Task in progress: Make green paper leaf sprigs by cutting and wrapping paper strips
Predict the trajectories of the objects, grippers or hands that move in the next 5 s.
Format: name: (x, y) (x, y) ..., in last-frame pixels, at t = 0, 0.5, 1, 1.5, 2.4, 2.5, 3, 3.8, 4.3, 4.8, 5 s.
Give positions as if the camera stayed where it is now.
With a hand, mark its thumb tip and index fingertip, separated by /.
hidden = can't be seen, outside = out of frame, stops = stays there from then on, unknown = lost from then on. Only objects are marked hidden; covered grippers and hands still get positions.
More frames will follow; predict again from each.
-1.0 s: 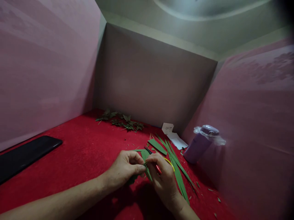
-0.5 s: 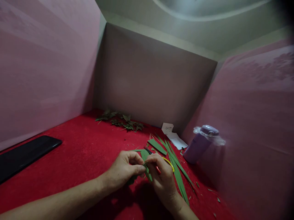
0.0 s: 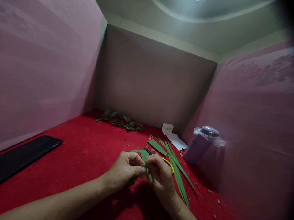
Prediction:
green paper leaf sprig: (134, 180) (134, 179) (133, 179) (133, 180) (138, 168) (138, 168) (135, 175) (134, 177) (135, 166) (134, 165) (133, 177)
left hand: (147, 170)/(144, 170) (147, 169)/(145, 169) (146, 169)/(145, 170) (146, 169)/(144, 171) (145, 169)/(149, 172) (147, 171)/(148, 175) (147, 163)/(145, 166) (148, 165)/(147, 169) (143, 163)/(147, 162) (144, 163)/(146, 166) (147, 163)/(145, 167)
right hand: (148, 164)/(147, 167) (148, 164)/(147, 167) (149, 164)/(147, 167) (149, 167)/(147, 163) (150, 168)/(146, 173) (151, 168)/(147, 172) (158, 165)/(152, 166) (154, 164)/(151, 163) (151, 168)/(145, 170) (148, 167)/(144, 169) (148, 166)/(144, 168)

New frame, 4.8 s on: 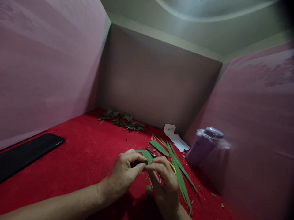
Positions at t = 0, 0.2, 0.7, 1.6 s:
green paper leaf sprig: (136, 165) (135, 178) (135, 178) (132, 172)
left hand: (146, 164)/(148, 166) (149, 164)/(147, 168) (150, 164)/(148, 169) (145, 158)/(144, 159)
right hand: (151, 168)/(146, 170) (151, 167)/(146, 169) (150, 167)/(145, 169) (159, 161)/(156, 165)

